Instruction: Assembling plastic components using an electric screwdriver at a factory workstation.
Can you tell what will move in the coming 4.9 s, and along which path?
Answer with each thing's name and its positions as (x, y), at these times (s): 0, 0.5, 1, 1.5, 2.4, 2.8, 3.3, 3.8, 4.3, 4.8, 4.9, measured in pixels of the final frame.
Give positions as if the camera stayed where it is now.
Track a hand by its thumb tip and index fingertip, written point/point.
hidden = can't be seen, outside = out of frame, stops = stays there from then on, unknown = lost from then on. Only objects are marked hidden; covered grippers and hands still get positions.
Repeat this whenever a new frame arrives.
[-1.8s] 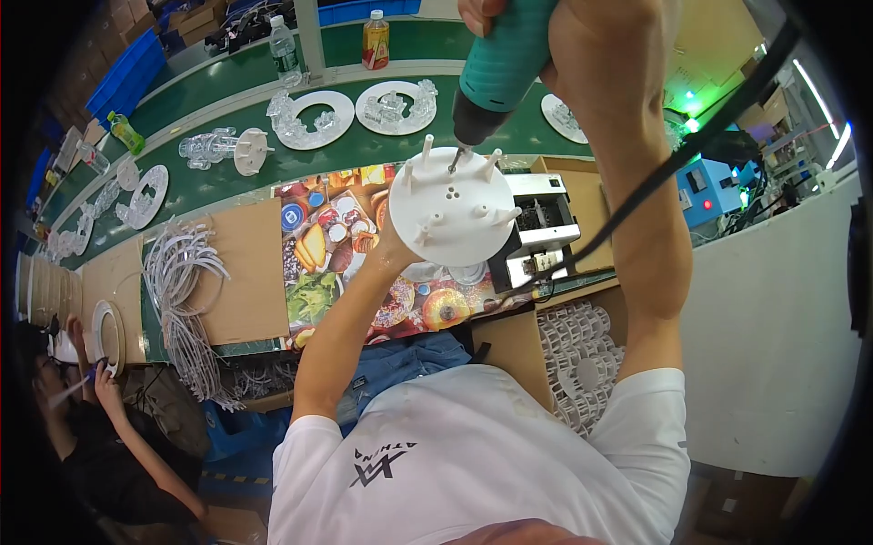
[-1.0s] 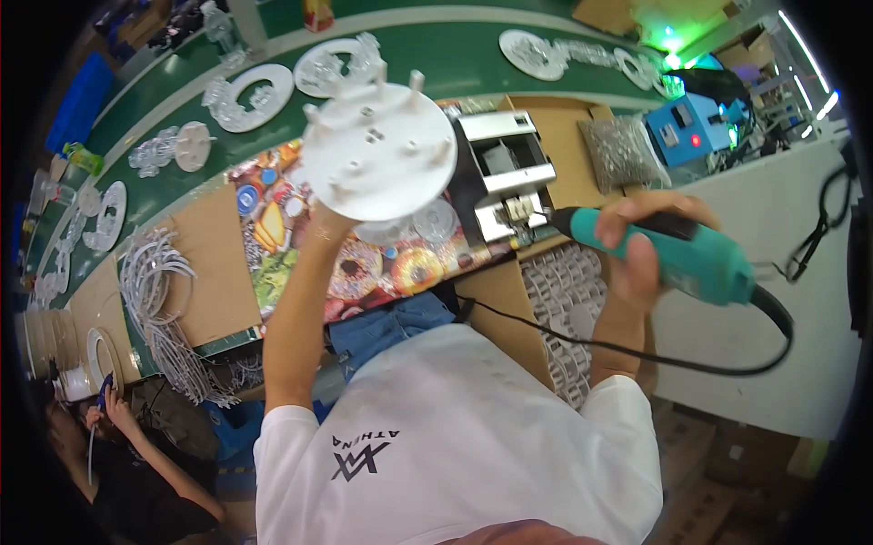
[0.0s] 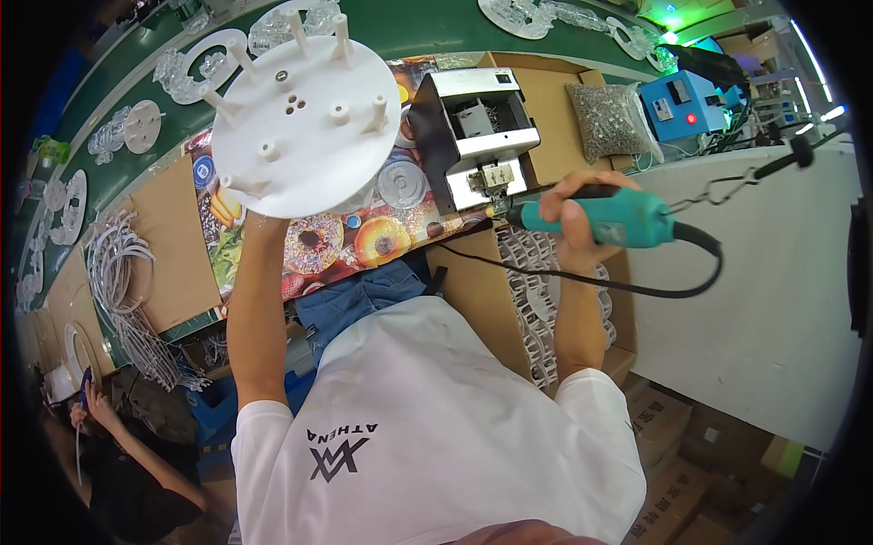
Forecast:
teal electric screwdriver: (597, 218) (818, 224) hidden hidden (656, 217) (602, 187) (587, 190) (650, 237) (796, 268) hidden hidden
white pegged disc with clear plastic tower: (304, 127) (350, 123) (354, 125) (354, 124) (323, 111) (301, 129) (313, 120) (324, 116) (347, 114) (356, 113) (359, 110)
left hand: (230, 151)/(276, 83) (254, 108)/(341, 41) (320, 128)/(375, 60) (388, 151)/(415, 92) (330, 150)/(304, 78) (244, 138)/(294, 94) (241, 142)/(288, 100) (305, 156)/(311, 92) (373, 155)/(358, 87) (365, 151)/(367, 63) (370, 136)/(371, 58)

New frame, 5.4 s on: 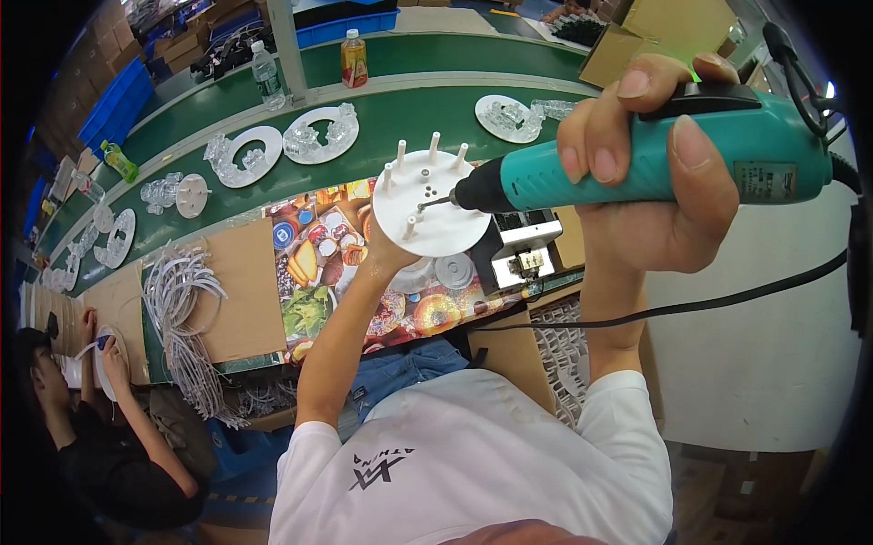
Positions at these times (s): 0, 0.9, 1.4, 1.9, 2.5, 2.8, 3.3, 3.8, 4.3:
teal electric screwdriver: (655, 158) (430, 94) (705, 194) (573, 264) (549, 276) (546, 274) (663, 325) (659, 332) (672, 334)
white pegged disc with clear plastic tower: (431, 204) (421, 213) (408, 187) (452, 66) (400, 115) (393, 115) stops
left hand: (442, 231)/(420, 177) (447, 232)/(437, 173) (436, 207)/(415, 148) (460, 85)/(446, 47) (436, 120)/(439, 109) (421, 125)/(434, 104) (515, 270)/(521, 258) (518, 278)/(521, 266) (520, 284)/(523, 274)
right hand: (721, 166)/(707, 41) outside (775, 200)/(761, 98) (535, 281)/(559, 225) (508, 294)/(528, 234) (500, 289)/(523, 228) (632, 317)/(667, 274) (627, 330)/(663, 291) (644, 337)/(684, 287)

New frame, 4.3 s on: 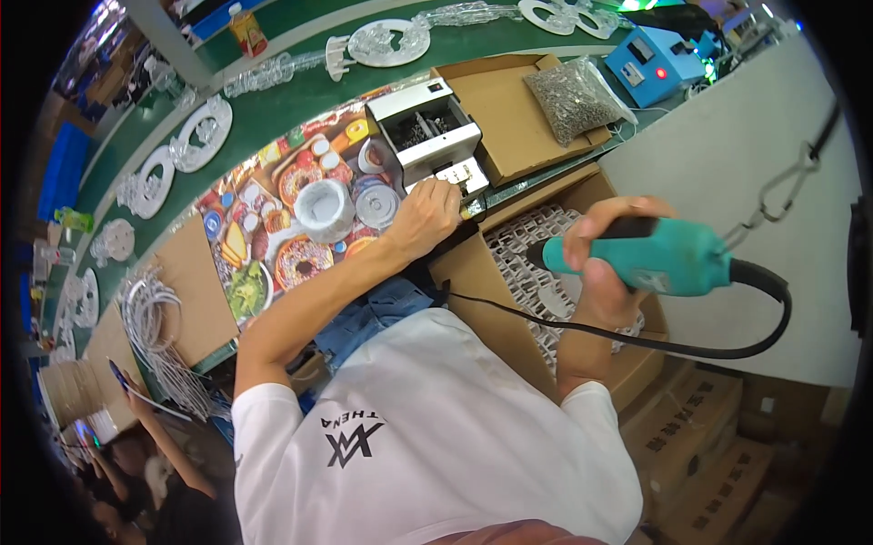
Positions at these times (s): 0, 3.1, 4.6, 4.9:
teal electric screwdriver: (641, 256) (363, 67) stops
clear plastic tower: (471, 14) outside (336, 311) (337, 308)
left hand: (451, 207)/(451, 195) (278, 249)/(270, 228) (325, 342)/(304, 284) (319, 319)/(302, 263)
right hand: (585, 269)/(642, 190) (518, 1)/outside (406, 340)/(413, 297) (402, 329)/(415, 298)

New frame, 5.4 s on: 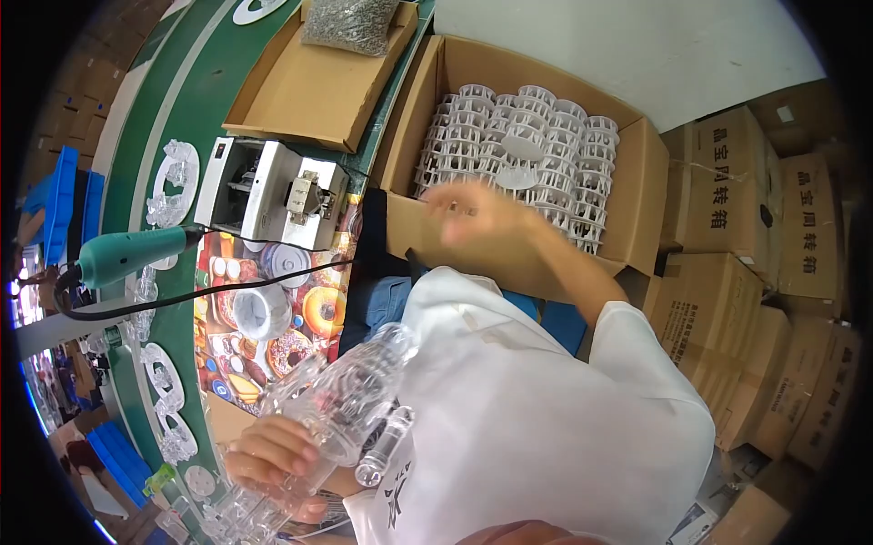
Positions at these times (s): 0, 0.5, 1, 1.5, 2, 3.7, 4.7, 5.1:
teal electric screwdriver: (134, 252) (134, 252) (134, 252) (134, 252) (134, 252) (191, 227) (298, 158) (231, 170)
clear plastic tower: (325, 425) (306, 420) (408, 265) (420, 259) (409, 270) (193, 364) (261, 323) (252, 350)
white pegged disc: (516, 177) (531, 148) (524, 134) (495, 169) (456, 193) (157, 409) (202, 337) (192, 327)
left hand: (331, 500)/(274, 468) (315, 451)/(266, 426) (461, 243)/(429, 236) (474, 229)/(441, 222) (461, 226)/(434, 212) (165, 372)/(135, 375) (183, 381)/(172, 315) (190, 374)/(166, 312)
right hand: (460, 230)/(445, 201) (518, 172)/(528, 168) (561, 138)/(538, 128) (564, 150)/(523, 171) (497, 203)/(476, 197) (190, 264)/(162, 216) (277, 180)/(261, 121) (182, 199)/(142, 74)

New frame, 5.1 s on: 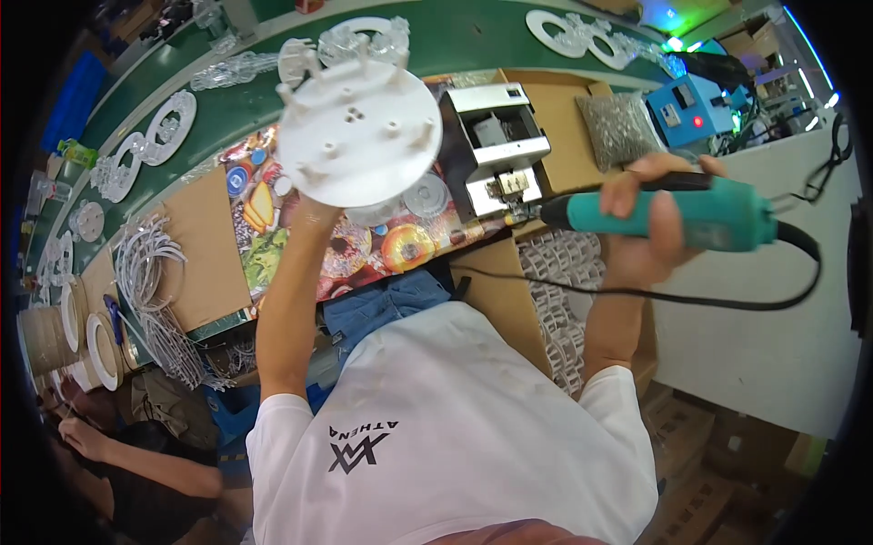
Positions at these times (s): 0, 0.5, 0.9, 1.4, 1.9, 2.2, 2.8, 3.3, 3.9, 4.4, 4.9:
teal electric screwdriver: (668, 215) hidden hidden outside (772, 151) (631, 211) (597, 199) (761, 153) hidden hidden (800, 216)
clear plastic tower: (371, 211) (368, 214) (365, 216) (365, 219) (365, 222) (368, 225) (372, 236) hidden hidden hidden (373, 224)
white pegged disc: (359, 132) (393, 125) (392, 124) (394, 119) (383, 125) (347, 145) (353, 151) (385, 148) (392, 147) (386, 160) (362, 139)
left hand: (311, 150)/(341, 90) (412, 152)/(397, 88) (390, 109)/(404, 77) (389, 106)/(402, 74) (401, 154)/(374, 94) (351, 167)/(354, 112) (312, 171)/(337, 120) (413, 191)/(344, 113) (401, 154)/(410, 116) (423, 167)/(425, 113) (346, 176)/(342, 120)

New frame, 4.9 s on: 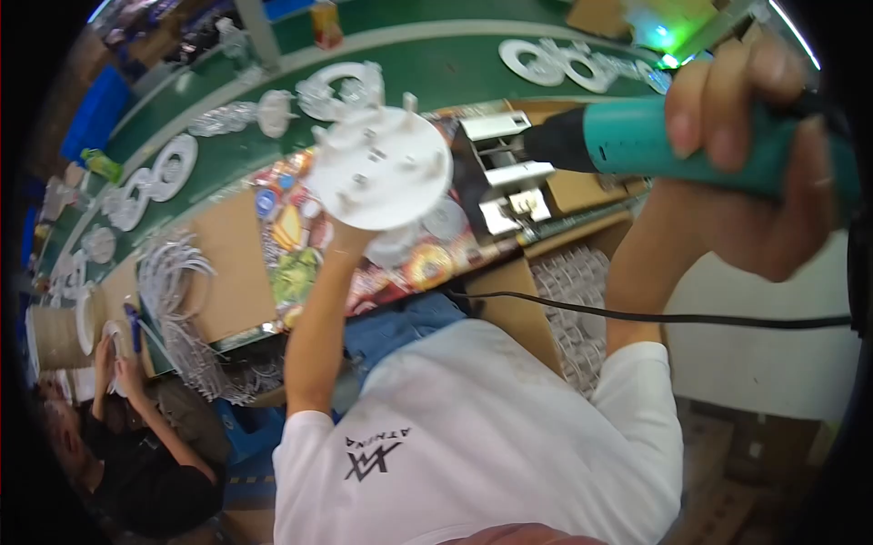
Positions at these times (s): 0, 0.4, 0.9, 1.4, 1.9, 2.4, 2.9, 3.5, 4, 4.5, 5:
teal electric screwdriver: (703, 140) (611, 203) (584, 190) (627, 186) (652, 0) outside outside (689, 218) (596, 220) (523, 229) (488, 175)
clear plastic tower: (393, 243) (388, 244) (401, 239) (392, 238) hidden hidden hidden (339, 96) (385, 47) (352, 77) (315, 98)
white pegged disc: (381, 168) (375, 170) (369, 174) (371, 171) (378, 179) (388, 175) (400, 177) outside (457, 36) (423, 80) (383, 97)
left hand: (368, 200)/(362, 151) (313, 185)/(354, 161) (273, 205)/(310, 163) (300, 180)/(349, 144) (382, 168)/(424, 122) (416, 186)/(437, 138) (449, 193)/(456, 149) (362, 34)/outside (454, 39)/(457, 27) (425, 74)/(421, 65) (298, 349)/(293, 346)
right hand: (762, 143)/(708, 27) (577, 193)/(613, 166) (553, 184)/(584, 156) (601, 174)/(639, 133) unknown

